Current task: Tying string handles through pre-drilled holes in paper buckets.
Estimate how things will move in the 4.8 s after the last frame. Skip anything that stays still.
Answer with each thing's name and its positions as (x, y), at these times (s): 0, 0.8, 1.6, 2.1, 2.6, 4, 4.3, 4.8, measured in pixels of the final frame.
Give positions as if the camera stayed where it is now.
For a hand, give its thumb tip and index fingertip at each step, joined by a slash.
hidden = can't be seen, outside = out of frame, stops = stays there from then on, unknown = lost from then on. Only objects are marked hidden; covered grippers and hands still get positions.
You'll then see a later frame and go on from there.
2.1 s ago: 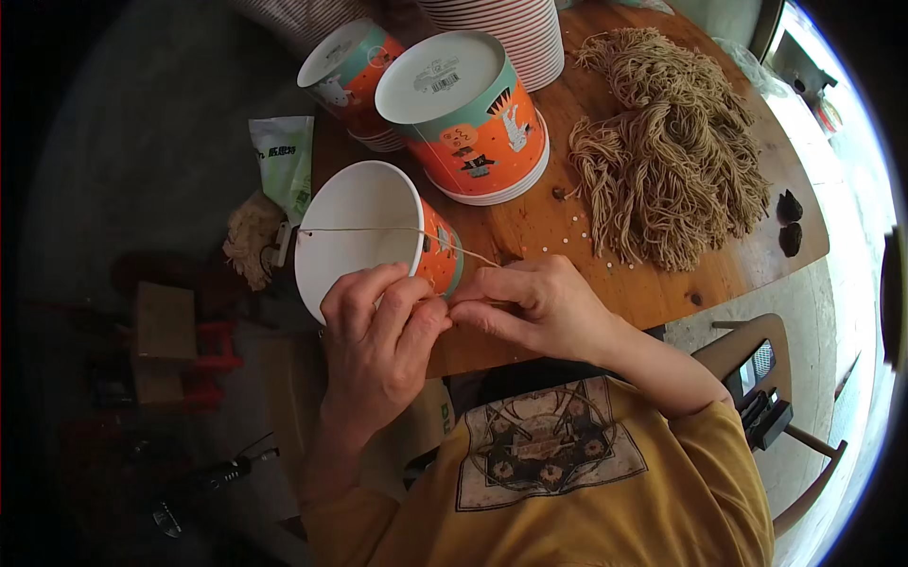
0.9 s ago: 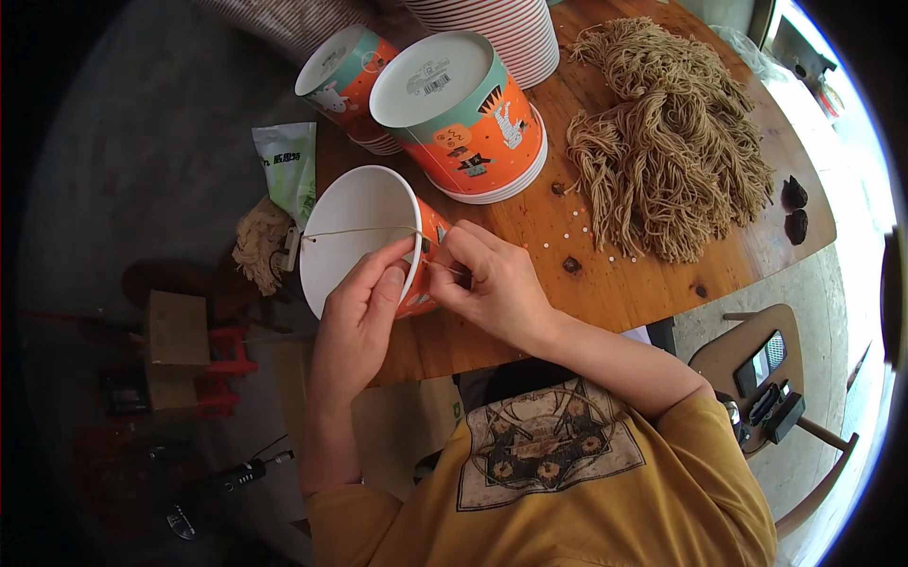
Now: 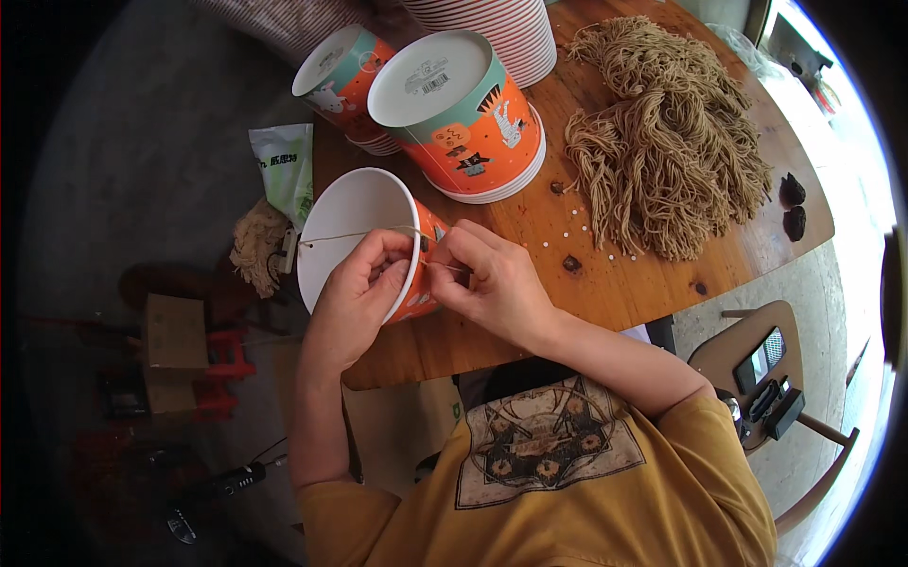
single length of tan twine: (411, 230) (430, 220) (419, 208) (395, 197) (424, 198) (443, 223) (452, 222) (453, 216)
left hand: (407, 258)/(415, 253) (375, 244)/(383, 246) (409, 220)/(411, 220) (418, 221)/(431, 225) (419, 214)/(428, 220) (444, 243)/(436, 215) (445, 237)/(445, 216) (430, 215)/(437, 207)
right hand: (437, 271)/(447, 267) (454, 277)/(455, 249) (450, 258)/(462, 238) (416, 209)/(420, 197) (454, 234)/(460, 216) (465, 215)/(467, 203) (465, 200)/(474, 191) (467, 206)/(467, 193)

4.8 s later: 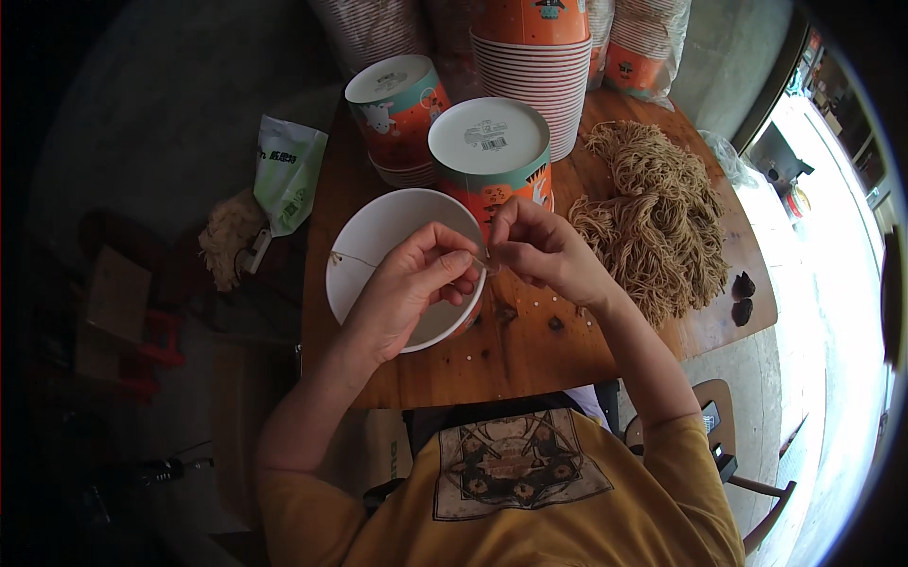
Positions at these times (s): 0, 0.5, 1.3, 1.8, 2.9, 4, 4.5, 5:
single length of tan twine: (482, 261) (366, 262) (481, 247) (373, 255) (376, 251) (486, 284) (392, 262) (390, 260)
left hand: (464, 255)/(468, 250) (476, 256)/(486, 262) (478, 249)/(487, 252) (491, 279)/(493, 258) (491, 283)/(495, 254) (478, 291)/(480, 258) (480, 296)/(481, 261) (476, 291)/(486, 255)
right hand: (497, 255)/(498, 245) (452, 240)/(447, 229) (488, 284)/(492, 289) (515, 264)/(501, 243) (507, 273)/(507, 270) (509, 287)/(503, 263) (502, 290)/(508, 272) (496, 297)/(505, 277)

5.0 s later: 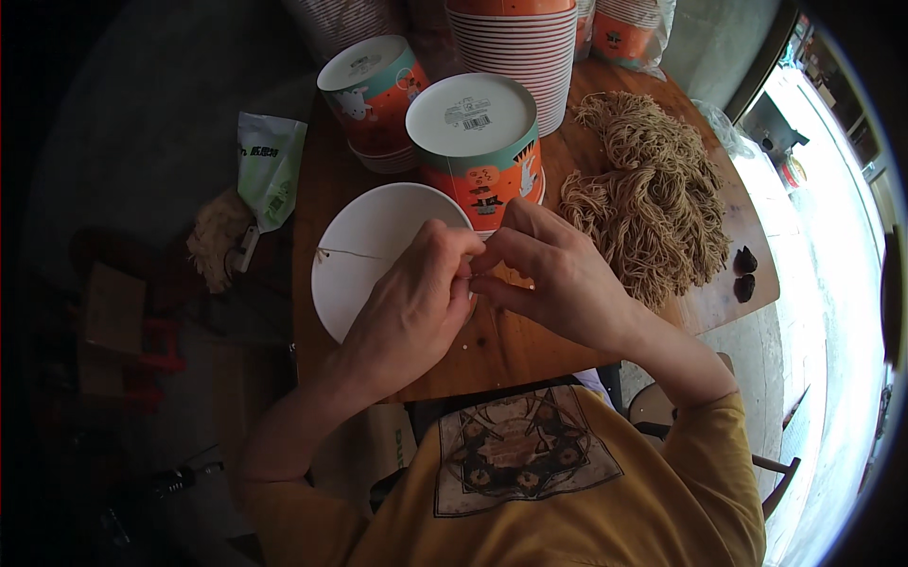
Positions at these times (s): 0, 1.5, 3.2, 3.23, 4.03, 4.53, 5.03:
left hand: (465, 282)/(473, 245) (460, 281)/(454, 271) (461, 286)/(462, 281) stops

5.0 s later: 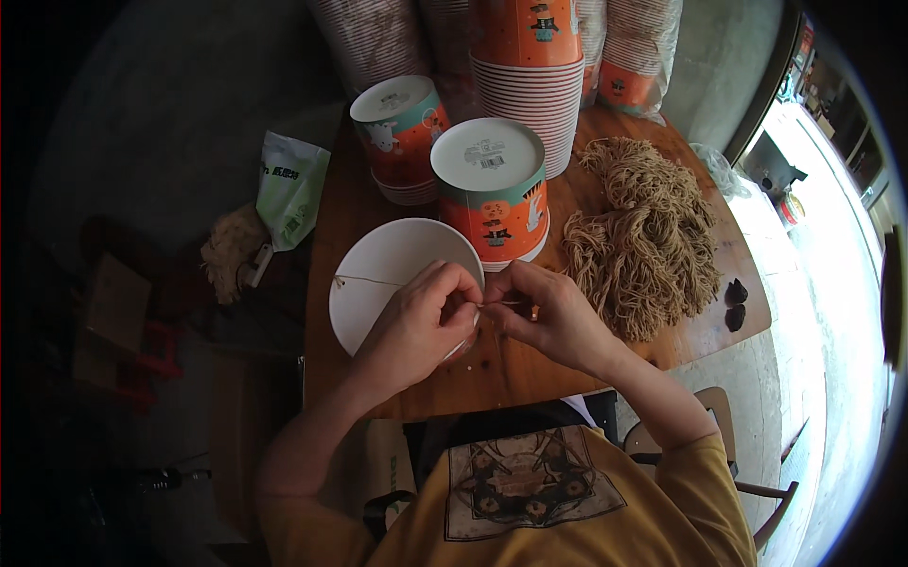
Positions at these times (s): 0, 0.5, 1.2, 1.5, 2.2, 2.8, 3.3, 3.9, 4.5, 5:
single length of tan twine: (387, 283) (386, 281) (402, 277) (403, 278) (401, 280) (399, 281) (399, 279) (402, 280) (463, 281) (474, 280)
left hand: (473, 310)/(472, 302) (471, 300)/(467, 290) (471, 305)/(465, 279) (474, 309)/(468, 283) (476, 305)/(473, 293) (473, 306)/(461, 281) (473, 306)/(462, 293) (474, 309)/(467, 300) (470, 305)/(462, 259) (472, 302)/(458, 251)

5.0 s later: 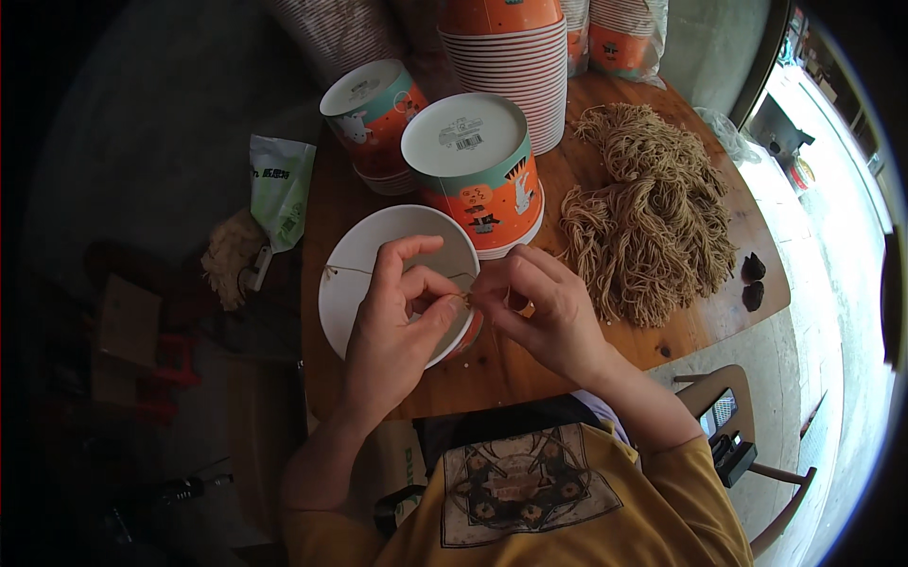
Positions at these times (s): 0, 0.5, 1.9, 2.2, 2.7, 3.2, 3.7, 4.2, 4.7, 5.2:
single length of tan twine: (457, 275) (462, 276) (474, 291) (473, 291) (477, 296) (481, 297) (477, 294) (483, 287) (481, 281) (475, 273)
left hand: (456, 300)/(436, 245) (459, 296)/(441, 244) (474, 298)/(458, 255) (467, 300)/(455, 256) (470, 302)/(460, 261) (474, 303)/(463, 264) (481, 313)/(469, 263) (479, 313)/(467, 257) (474, 307)/(464, 254) (474, 307)/(466, 251)
right hand: (488, 303)/(488, 287) (492, 304)/(492, 286) (494, 294)/(493, 293) (492, 298)/(494, 302) (500, 287)/(488, 296) (499, 288)/(488, 286) (494, 298)/(491, 295) (507, 288)/(500, 285) (512, 296)/(507, 288) (489, 323)/(491, 291)

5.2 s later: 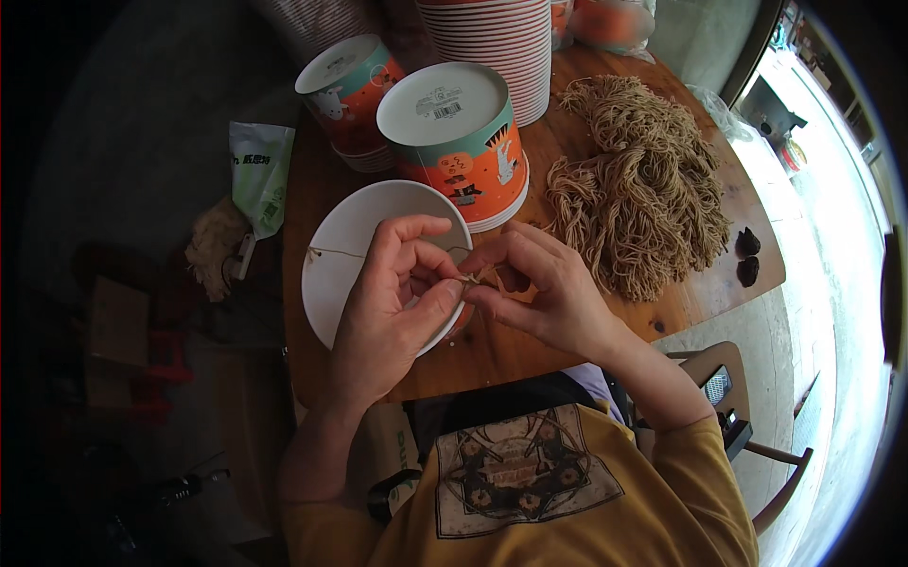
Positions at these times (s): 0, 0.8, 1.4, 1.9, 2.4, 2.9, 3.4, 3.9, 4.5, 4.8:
orange and teal paper bucket with white interior: (387, 268) (388, 268) (386, 270) (364, 292) (379, 327) (378, 363) (326, 396) (257, 8) (318, 81) (318, 81)
single length of tan twine: (457, 248) (461, 253) (460, 251) (376, 267) (382, 306) (406, 319) (339, 237) hidden hidden hidden
left hand: (456, 284)/(446, 225) (447, 285)/(444, 245) (443, 279)/(434, 251) (411, 345)/(395, 329) (475, 334)/(468, 308) (427, 342)/(427, 327) (275, 271)/(281, 235) (243, 36)/(260, 22) (255, 94)/(276, 82) (118, 261)/(197, 143)
right hand: (473, 300)/(474, 267) (495, 291)/(501, 273) (506, 280)/(508, 268) (489, 298)/(470, 299) (496, 344)/(467, 338) (480, 338)/(444, 355) (414, 262)/(390, 208) outside (373, 30)/(386, 27) (441, 162)/(433, 80)

